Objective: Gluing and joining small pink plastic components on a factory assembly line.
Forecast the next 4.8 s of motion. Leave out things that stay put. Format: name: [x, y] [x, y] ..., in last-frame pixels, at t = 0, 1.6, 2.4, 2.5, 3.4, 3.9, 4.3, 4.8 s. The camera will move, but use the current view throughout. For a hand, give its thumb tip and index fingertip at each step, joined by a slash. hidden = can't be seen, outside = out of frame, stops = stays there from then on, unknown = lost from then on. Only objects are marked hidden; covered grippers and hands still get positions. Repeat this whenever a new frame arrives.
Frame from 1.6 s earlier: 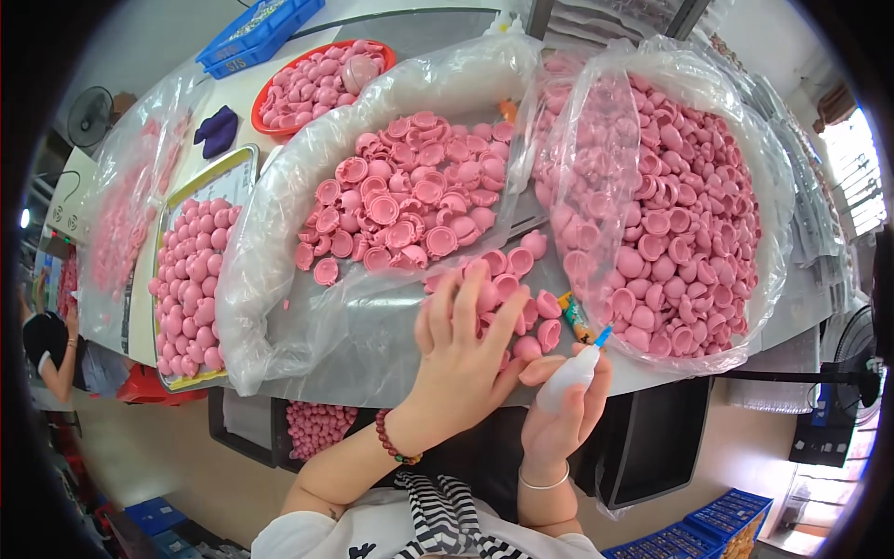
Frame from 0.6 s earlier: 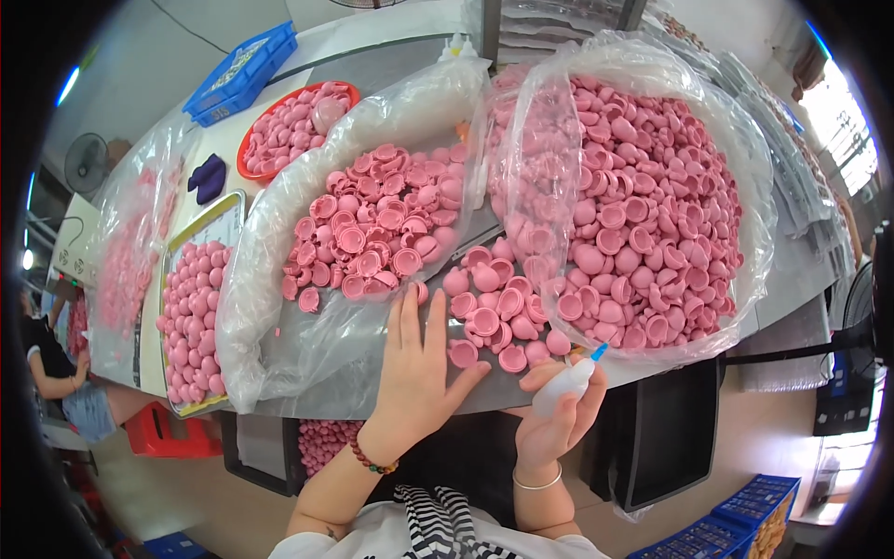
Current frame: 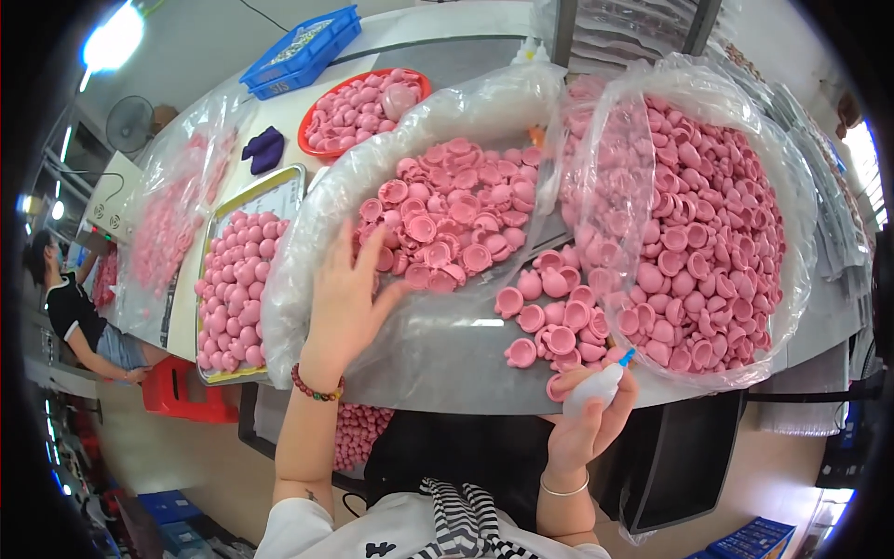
white glue bottle with blue tip: [595, 389] [548, 420] [545, 462] [544, 461] [543, 449] [516, 384] [463, 342] [463, 342]
pink rimmed plastic half-shell: hidden [467, 412] [486, 417] [486, 416] [483, 421] [423, 451] [436, 436] [484, 424]
pink domed plastic half-shell: hidden [561, 384] [561, 384] [561, 384] [561, 384] [561, 384] [561, 384] [524, 397]
left hand: [396, 282]/[389, 236] [478, 431]/[480, 393] [473, 440]/[480, 391] [472, 439]/[479, 391] [474, 445]/[480, 399] [427, 459]/[405, 430] [417, 434]/[437, 410] [461, 436]/[488, 397]
right hand: [597, 402]/[612, 360] [549, 440]/[560, 389] [540, 527]/[542, 434] [540, 525]/[540, 434] [540, 514]/[546, 415] [503, 402]/[526, 370] [530, 396]/[551, 368] [525, 411]/[529, 380]

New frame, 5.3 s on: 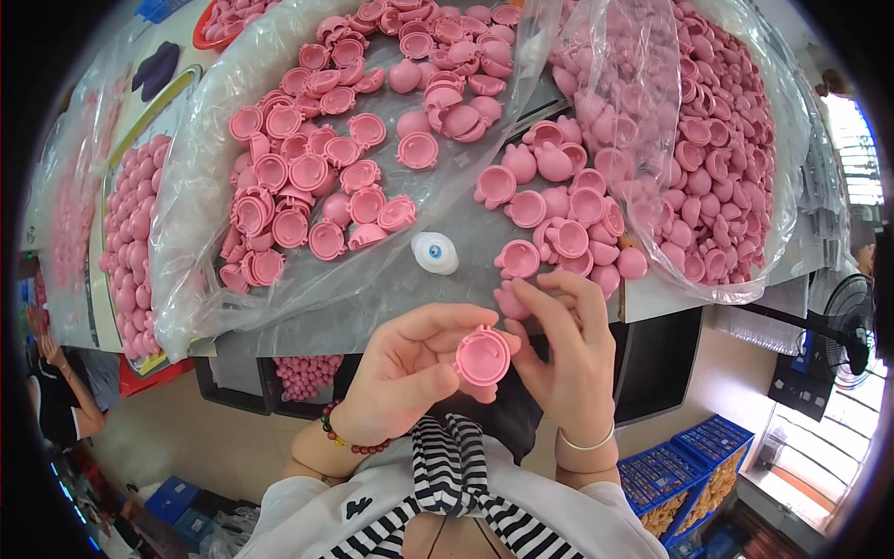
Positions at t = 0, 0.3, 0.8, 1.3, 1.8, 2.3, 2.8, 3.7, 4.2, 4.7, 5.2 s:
pink rimmed plastic half-shell: [482, 358] [496, 352] [493, 316] [461, 319] [433, 319] [445, 347] [470, 360] [472, 366] [477, 383] [479, 372] [485, 369]
pink domed plastic half-shell: [513, 300] [542, 333] [540, 349] [516, 337] [520, 301] [495, 355] [472, 357] [475, 363] [479, 381] [480, 370] [486, 369]
left hand: [453, 370]/[479, 311] [480, 381]/[488, 310] [484, 348]/[480, 277] [452, 348]/[443, 276] [427, 344]/[419, 268] [453, 358]/[439, 300] [451, 371]/[449, 321] [455, 377]/[447, 322] [458, 387]/[446, 327] [461, 384]/[452, 324] [469, 381]/[456, 322]
right hand: [520, 326]/[528, 288] [549, 345]/[556, 318] [503, 358]/[514, 365] [508, 347]/[525, 329] [515, 322]/[544, 286] [501, 377]/[520, 341] [500, 384]/[517, 347] [502, 390]/[523, 360] [503, 403]/[528, 374] [504, 391]/[529, 365] [509, 384]/[535, 360]

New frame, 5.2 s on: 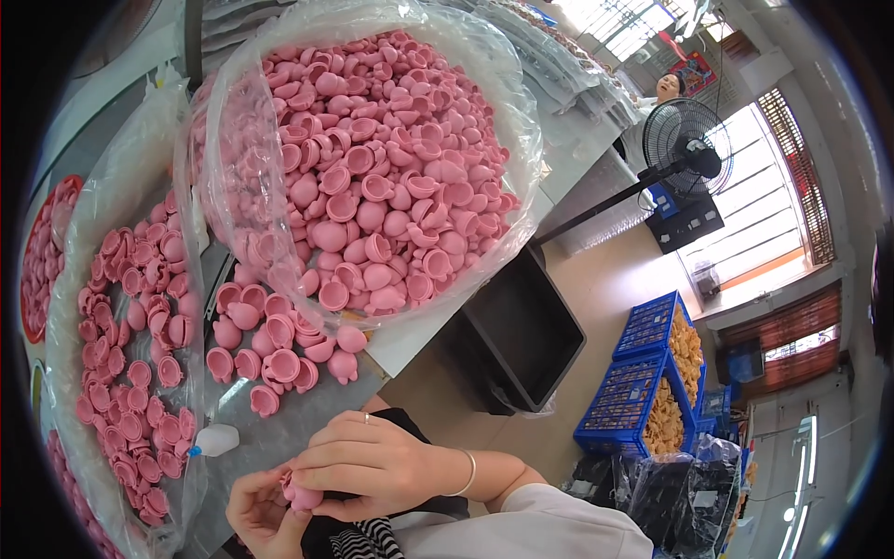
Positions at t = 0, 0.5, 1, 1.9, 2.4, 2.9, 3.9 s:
pink rimmed plastic half-shell: [300, 493] [303, 492] [309, 496] [313, 487] [312, 499] [287, 489] [244, 518]
pink domed plastic half-shell: [304, 492] [304, 489] [311, 493] [315, 485] [315, 497] [290, 486] [241, 515]
left hand: [304, 505]/[271, 470] [307, 504]/[275, 473] [311, 511]/[275, 478] [320, 504]/[285, 475] [315, 513]/[282, 475] [312, 507]/[288, 465] [235, 548]/[249, 487]
right hand: [323, 494]/[306, 475] [326, 495]/[304, 471] [334, 499]/[316, 478] [336, 492]/[316, 468] [329, 497]/[309, 479] [323, 490]/[297, 484] [323, 438]/[313, 420]

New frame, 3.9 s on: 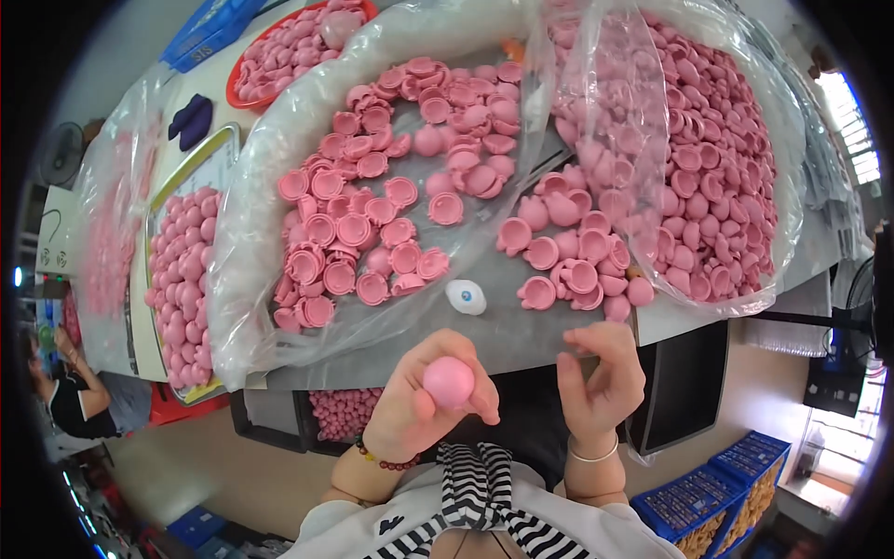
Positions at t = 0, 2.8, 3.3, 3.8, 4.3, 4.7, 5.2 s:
white glue bottle with blue tip: [465, 296] [491, 341] [492, 343] [493, 348] [489, 348] [492, 351] [533, 363]
right hand: [561, 356]/[578, 336] [463, 358]/[490, 339] [468, 360]/[494, 336] [469, 363]/[488, 333] [467, 366]/[485, 334] [469, 367]/[486, 335] [511, 392]/[503, 343]

